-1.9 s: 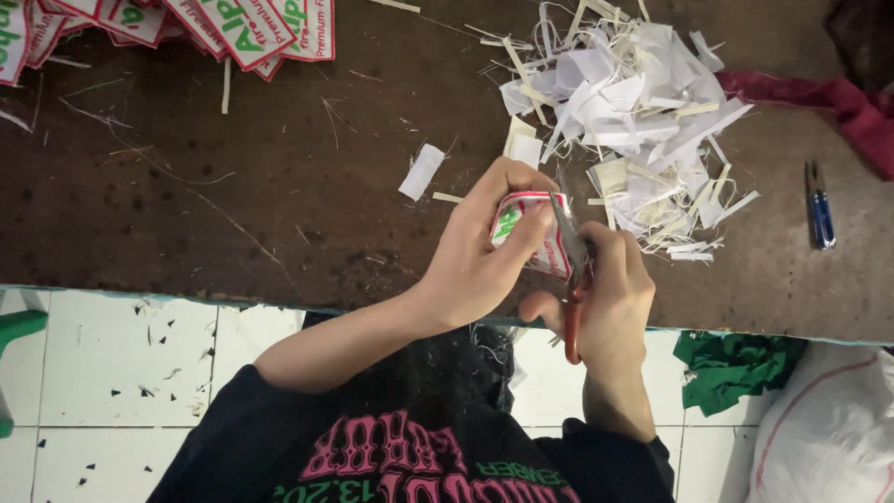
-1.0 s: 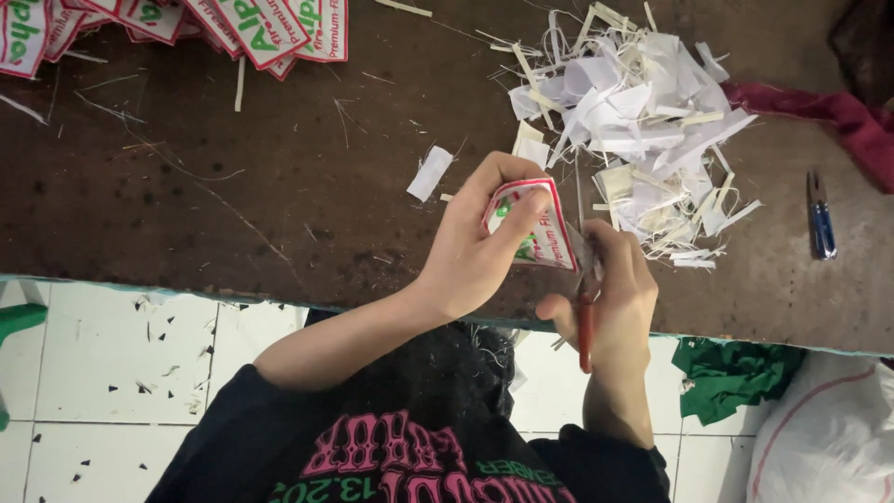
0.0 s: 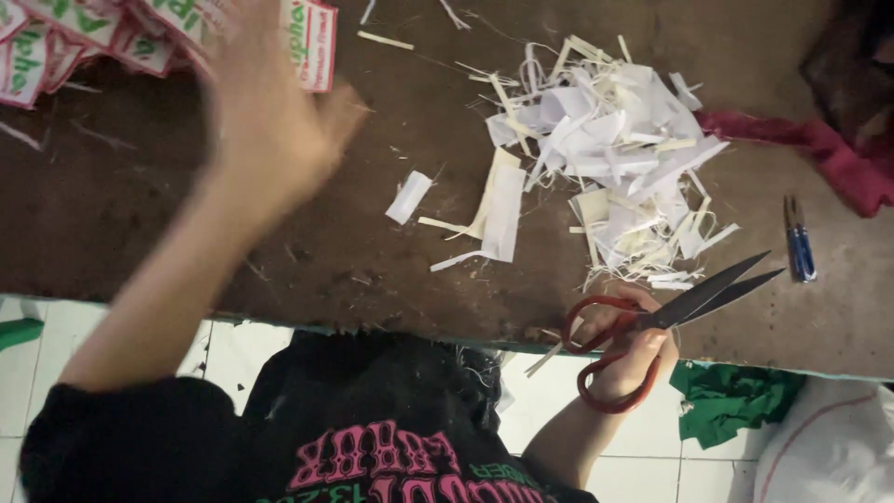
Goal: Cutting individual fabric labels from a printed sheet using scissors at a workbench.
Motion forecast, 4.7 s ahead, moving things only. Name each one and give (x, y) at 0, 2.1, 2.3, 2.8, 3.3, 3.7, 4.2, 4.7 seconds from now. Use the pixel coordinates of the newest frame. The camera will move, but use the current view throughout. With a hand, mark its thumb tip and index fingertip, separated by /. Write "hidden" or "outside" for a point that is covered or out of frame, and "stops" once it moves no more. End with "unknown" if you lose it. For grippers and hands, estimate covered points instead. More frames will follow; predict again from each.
red-handled scissors: (657, 320) (632, 313) (600, 338) (580, 355) (564, 387) (596, 381) (536, 397) (536, 393)
white fabric sheet of Alpha labels: hidden (712, 70) (632, 172) (615, 205) (609, 252) (556, 183) (522, 191) (515, 187)
left hand: (400, 141)/(338, 47) (605, 10)/outside (558, 85)/(565, 62) (516, 186)/(522, 196) (523, 191)/(547, 248) (507, 163)/(527, 172) (507, 242)/(521, 230) (504, 260)/(517, 254)
right hand: (660, 334)/(615, 291) (640, 340)/(586, 277) (631, 369)/(553, 306) (614, 398)/(532, 325) (595, 409)/(527, 394) (608, 424)/(557, 357) (559, 409)/(501, 393) (527, 405)/(504, 407)

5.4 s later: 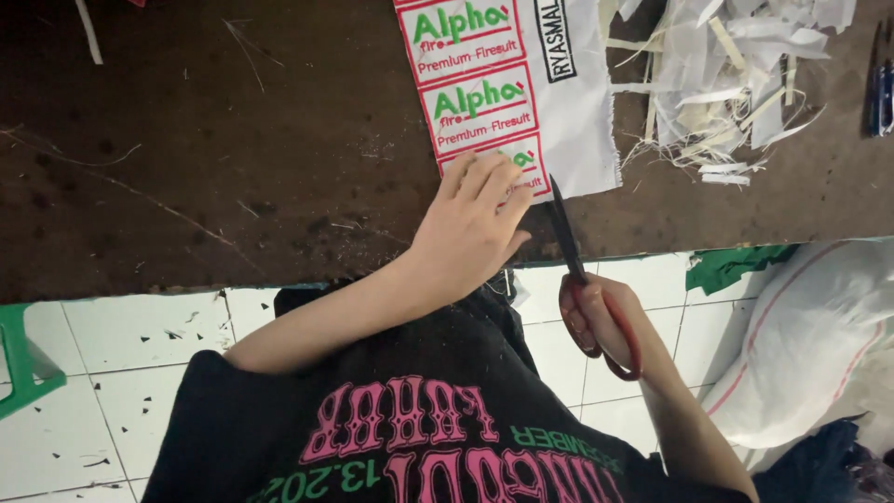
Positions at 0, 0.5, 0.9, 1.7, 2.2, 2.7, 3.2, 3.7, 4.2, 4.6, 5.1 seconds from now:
red-handled scissors: (580, 279) (565, 289) (557, 279) (567, 279) (630, 298) (694, 155) (657, 142) stops
white fabric sheet of Alpha labels: (506, 81) (505, 85) (503, 93) (510, 104) outside (445, 60) (438, 55) (440, 61) (435, 73) (438, 75) (448, 69)
left hand: (525, 236)/(528, 194) (548, 213)/(545, 205) (540, 197)/(540, 175) (548, 307)/(541, 286) (562, 102)/(570, 112) (277, 36)/outside (256, 41)/(291, 12) (257, 35)/(283, 17) (251, 18)/(251, 68) (262, 31)/(269, 70) (266, 38)/(291, 36)
right hand: (587, 276)/(563, 319) (586, 313)/(545, 332) (577, 310)/(526, 312) (572, 309)/(548, 325) (658, 360)/(597, 299) (657, 182)/(702, 172) (632, 130)/(687, 83) outside outside/(297, 3) outside/(285, 10) outside/(304, 20)

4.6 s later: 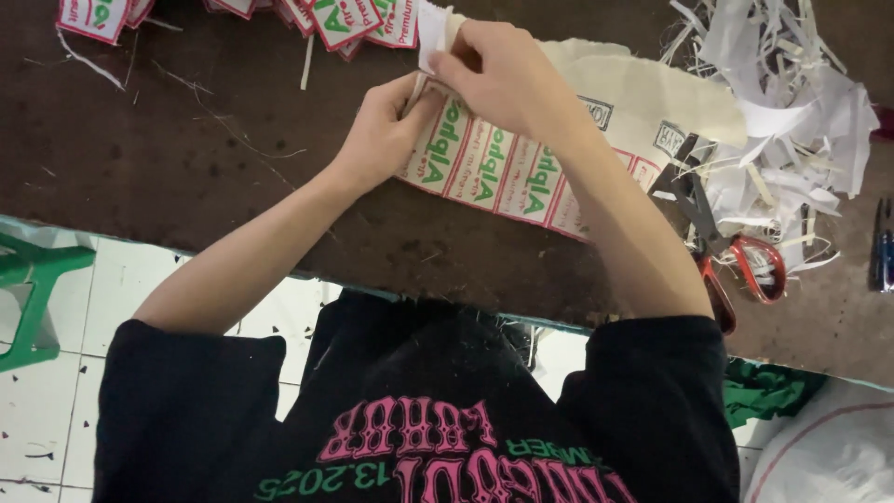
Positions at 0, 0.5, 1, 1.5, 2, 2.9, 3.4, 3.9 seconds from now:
white fabric sheet of Alpha labels: (548, 151) (557, 148) (524, 138) (526, 127) (520, 141) (537, 136) (554, 134) (549, 144)
cream backing paper: (615, 91) (613, 93) (604, 77) (684, 84) (619, 41) (652, 52) hidden hidden
left hand: (440, 92)/(430, 118) (439, 97)/(453, 100) (394, 54)/(399, 93) (418, 65)/(435, 87) (430, 75)/(416, 109) (509, 140)/(512, 72) (509, 138)/(512, 71) (436, 130)/(377, 103)
right hand: (436, 57)/(463, 82) (446, 69)/(474, 91) (493, 84)/(518, 127) (770, 130)/(793, 154) (521, 70)/(604, 60) (603, 82)/(604, 82) unknown

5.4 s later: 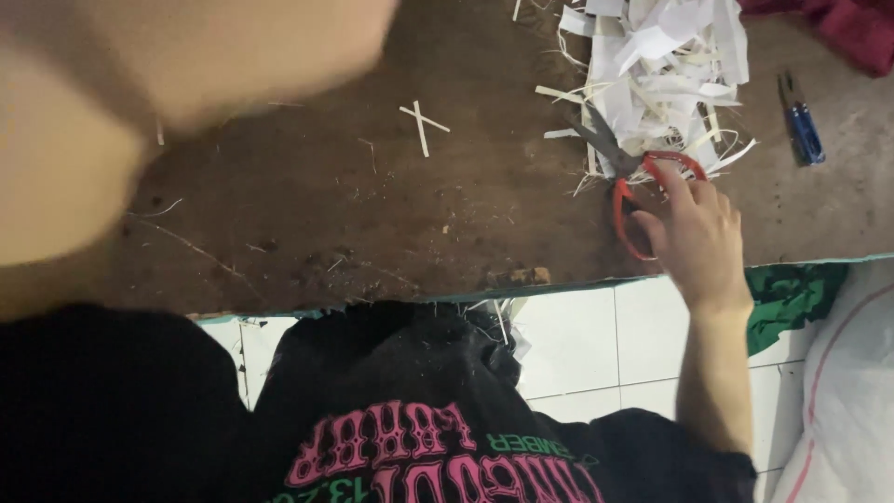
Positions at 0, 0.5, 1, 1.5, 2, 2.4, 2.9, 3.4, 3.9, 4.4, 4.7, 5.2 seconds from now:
red-handled scissors: (629, 168) (621, 180) (609, 267) (508, 323) (516, 319) (484, 315) (519, 314) (535, 337) (516, 334) (513, 317) stops
white fabric sheet of Alpha labels: hidden (398, 99) (407, 133) (431, 164) (485, 64) (431, 140) (446, 156) (466, 172) (478, 173) (480, 182) stops
right hand: (638, 223)/(654, 166) (640, 225)/(636, 156) (641, 281)/(596, 275) (556, 342)/(495, 334) (558, 348)/(498, 320) (523, 342)/(471, 309) (552, 344)/(509, 312) (565, 344)/(527, 358) (556, 364)/(496, 369) (554, 347)/(488, 363) (553, 348)/(492, 363) (560, 353)/(496, 363)

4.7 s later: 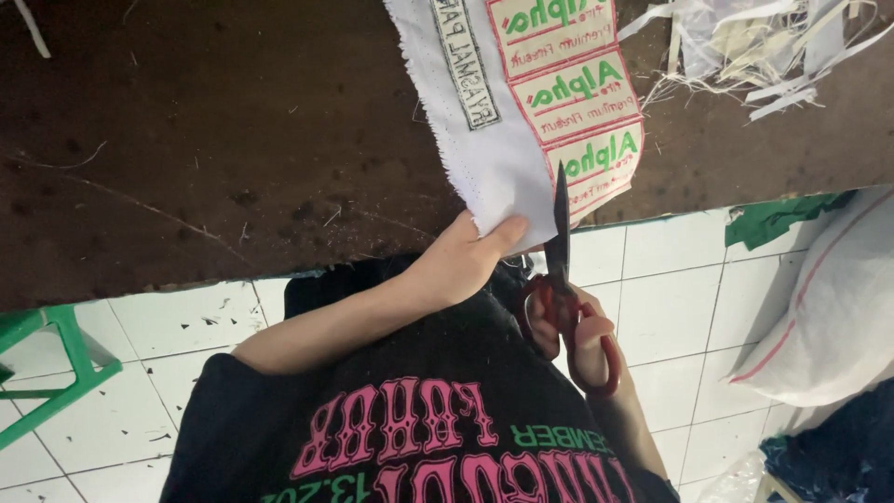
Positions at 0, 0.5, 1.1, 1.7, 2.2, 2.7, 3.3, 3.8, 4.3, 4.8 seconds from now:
red-handled scissors: (560, 279) (559, 275) (562, 279) (573, 284) (570, 277) (565, 275) (562, 267) (560, 260) (554, 256) (564, 250)
left hand: (540, 220)/(543, 195) (553, 228)/(547, 201) (535, 223)/(528, 195) (528, 222)/(526, 199) (528, 227)/(525, 205) (525, 231)/(530, 215) (522, 237)/(530, 226) (519, 232)/(521, 229) (517, 236)/(520, 238) (531, 301)/(519, 263)
right hand: (610, 324)/(525, 316) (614, 323)/(528, 313) (605, 299)/(535, 323) (644, 327)/(534, 321) (627, 310)/(548, 325) (606, 286)/(538, 329) (609, 285)/(541, 315) (583, 265)/(545, 316) (572, 258)/(540, 316) (575, 257)/(539, 299)

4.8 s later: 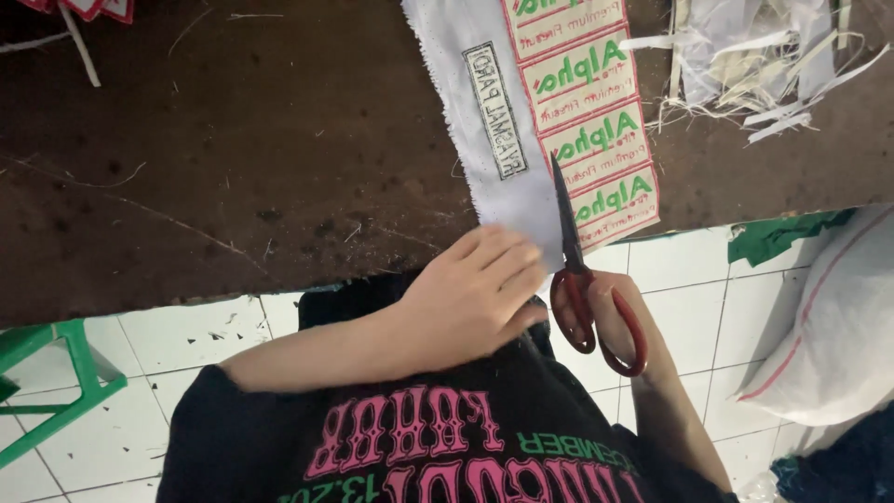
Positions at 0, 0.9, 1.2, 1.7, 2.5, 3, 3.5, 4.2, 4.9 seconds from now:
red-handled scissors: (576, 265) (583, 259) (585, 260) (592, 249) (556, 273) (555, 252) (556, 254) (543, 261) (549, 260)
white fabric sheet of Alpha labels: (534, 115) (533, 113) (532, 115) (519, 111) (475, 109) (475, 96) (481, 81) (505, 88) (504, 93)
left hand: (547, 314)/(535, 278) (534, 290)/(538, 255) (534, 289)/(539, 254) (539, 285)/(538, 251) (495, 177)/(488, 143) (494, 166)/(495, 115) (520, 168)/(516, 105) (496, 141)/(498, 89) (505, 158)/(501, 101)
right hand: (587, 272)/(552, 314) (605, 258)/(574, 304) (597, 257)/(580, 311) (612, 250)/(590, 292) (607, 326)/(531, 312) (617, 291)/(551, 317) (597, 285)/(538, 320) (585, 301)/(516, 306) (595, 317)/(519, 311)

